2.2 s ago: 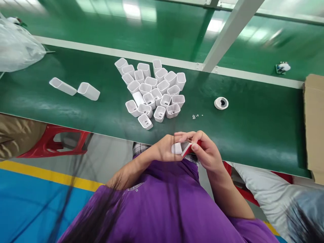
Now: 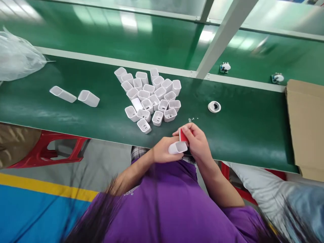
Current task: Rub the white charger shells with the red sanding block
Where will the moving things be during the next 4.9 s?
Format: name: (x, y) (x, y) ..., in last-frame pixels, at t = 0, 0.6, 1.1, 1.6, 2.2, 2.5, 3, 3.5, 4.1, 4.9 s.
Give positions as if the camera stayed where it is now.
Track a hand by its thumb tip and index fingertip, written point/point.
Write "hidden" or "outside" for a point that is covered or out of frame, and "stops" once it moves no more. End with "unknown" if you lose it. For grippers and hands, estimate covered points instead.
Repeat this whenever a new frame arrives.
red sanding block: (184, 136) (189, 151) (192, 154) (190, 154) (196, 147) (195, 149) (191, 151) (182, 148) (195, 152) (195, 147)
white charger shell: (178, 148) (174, 146) (176, 147) (175, 149) (175, 145) (177, 145) (175, 150) (173, 153) (173, 149) (154, 143)
left hand: (182, 155)/(183, 151) (186, 154)/(184, 144) (187, 155)/(186, 147) (185, 156)/(186, 150) (185, 155)/(182, 143) (185, 156)/(181, 144) (184, 154)/(182, 147) (180, 155)/(180, 152) (184, 152)/(179, 145) (155, 151)/(161, 137)
right hand: (182, 125)/(183, 132) (180, 150)/(182, 149) (179, 153)/(183, 153) (180, 155)/(183, 155) (194, 144)/(193, 144) (194, 145)/(192, 146) (183, 149)/(186, 149) (172, 146)/(177, 148) (189, 146)/(192, 148) (189, 143)/(192, 144)

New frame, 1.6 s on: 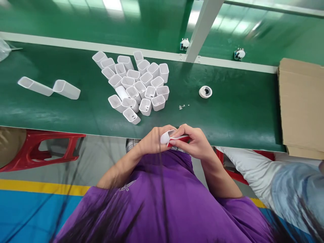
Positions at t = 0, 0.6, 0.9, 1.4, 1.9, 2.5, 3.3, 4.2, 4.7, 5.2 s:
red sanding block: (179, 140) (185, 133) (184, 134) (180, 137) (171, 135) (184, 137) (186, 134) (181, 136) (181, 135) (182, 131)
white charger shell: (167, 138) (166, 133) (167, 133) (166, 138) (165, 142) (164, 138) (142, 132) (79, 91) (45, 84) (40, 83)
left hand: (176, 143)/(177, 137) (175, 142)/(172, 130) (174, 142)/(170, 131) (175, 142)/(172, 134) (171, 143)/(171, 139) (174, 140)/(169, 133) (140, 139)/(149, 126) (86, 89)/(69, 89) (48, 75)/(36, 77) (104, 71)/(104, 49)
right hand: (168, 142)/(173, 142) (182, 129)/(183, 130) (183, 131)/(182, 132) (173, 136)/(175, 135) (159, 133)/(166, 136) (178, 131)/(181, 134) (179, 130)/(182, 131) (174, 132)/(177, 134) (175, 131)/(177, 133) (176, 129)/(176, 124)

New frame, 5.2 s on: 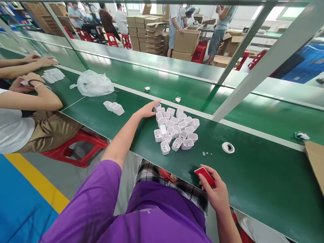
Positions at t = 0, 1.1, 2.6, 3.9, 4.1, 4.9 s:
red sanding block: (205, 175) (212, 175) (212, 172) (209, 179) (201, 173) (200, 171)
white charger shell: (158, 107) (192, 171) (194, 175) (193, 175) (192, 176) (190, 173)
left hand: (156, 112)/(161, 102) (194, 178)/(196, 164) (195, 179)/(198, 173) (194, 179)/(196, 172) (194, 179)/(196, 171) (193, 178)/(193, 170)
right hand: (200, 172)/(199, 167) (207, 170)/(208, 165) (210, 176)/(204, 165) (209, 180)/(202, 172) (204, 178)/(198, 169) (197, 173)/(194, 169)

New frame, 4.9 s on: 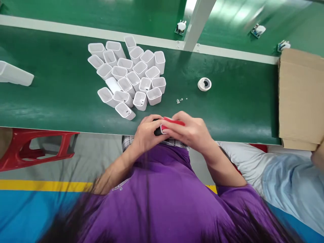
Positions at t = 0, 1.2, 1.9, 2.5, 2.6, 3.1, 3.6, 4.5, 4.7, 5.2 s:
red sanding block: (173, 124) (178, 122) (163, 118) (159, 120) (161, 124) (163, 125) (163, 127) (164, 125) (165, 127) (162, 126)
white charger shell: (165, 129) (151, 124) (149, 123) (144, 124) (146, 125) (151, 125) (149, 126) (154, 124) (153, 126) (151, 125)
left hand: (169, 132)/(169, 124) (162, 131)/(160, 118) (146, 121)/(155, 113) (143, 118)/(154, 117) (146, 120)/(156, 116) (157, 135)/(157, 119) (154, 136)/(156, 121) (159, 133)/(159, 118) (160, 135)/(161, 121) (158, 135)/(156, 118)
right hand: (169, 129)/(167, 124) (176, 127)/(166, 118) (156, 124)/(148, 111) (152, 120)/(144, 110) (153, 120)/(147, 117) (152, 121)/(156, 126) (153, 124)/(155, 127) (152, 119)/(158, 125) (154, 124)/(158, 127) (150, 122)/(160, 127)

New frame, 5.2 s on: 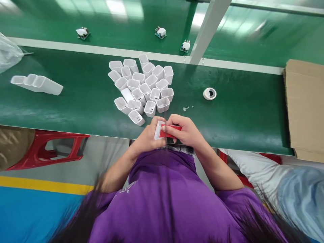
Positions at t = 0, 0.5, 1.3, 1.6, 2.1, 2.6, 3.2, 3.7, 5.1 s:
red sanding block: (170, 132) (185, 131) (172, 138) (186, 130) (184, 132) (184, 131) (185, 128) (190, 130) (180, 128)
white charger shell: (159, 130) (155, 128) (158, 132) (155, 129) (86, 107) (29, 82) (56, 87) stops
white charger shell: (123, 105) (123, 105) (123, 105) (123, 105) (123, 105) (123, 105) (101, 109) (175, 133) (174, 137)
left hand: (166, 140)/(164, 124) (163, 138)/(163, 123) (163, 143)/(163, 126) (164, 140)/(161, 122) (94, 105)/(79, 106) (75, 82)/(58, 72) (114, 114)/(100, 102) (175, 138)/(175, 126) (182, 143)/(178, 129)
right hand: (160, 127)/(167, 133) (178, 125)/(172, 122) (162, 133)/(162, 133) (179, 126)/(175, 124) (178, 127)/(175, 126) (179, 126)/(175, 126) (185, 121)/(182, 121) (185, 127)/(188, 117) (186, 134)/(178, 129)

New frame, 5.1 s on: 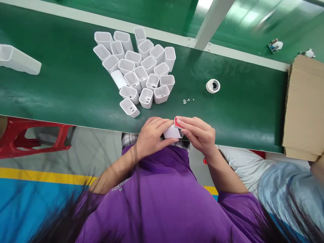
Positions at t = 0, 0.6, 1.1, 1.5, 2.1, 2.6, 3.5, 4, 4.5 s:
red sanding block: (180, 123) (179, 126) (187, 131) (188, 122) (189, 127) (179, 130) (182, 130) (183, 134) (189, 130)
white charger shell: (172, 132) (174, 135) (175, 133) (175, 133) (168, 127) (170, 127) (176, 126) stops
left hand: (180, 139)/(177, 123) (179, 140)/(177, 125) (178, 138)/(178, 124) (178, 138)/(176, 124) (171, 130)/(171, 122) (174, 130)/(172, 124) (178, 129)/(175, 125) (179, 131)/(176, 125) (181, 131)/(175, 126)
right hand: (186, 130)/(178, 124) (188, 134)/(179, 129) (187, 136)/(180, 132) (188, 133)/(180, 128) (185, 130)/(184, 116) (175, 132)/(177, 131) (176, 127)/(180, 139) (177, 131)/(179, 138) (185, 124)/(183, 132)

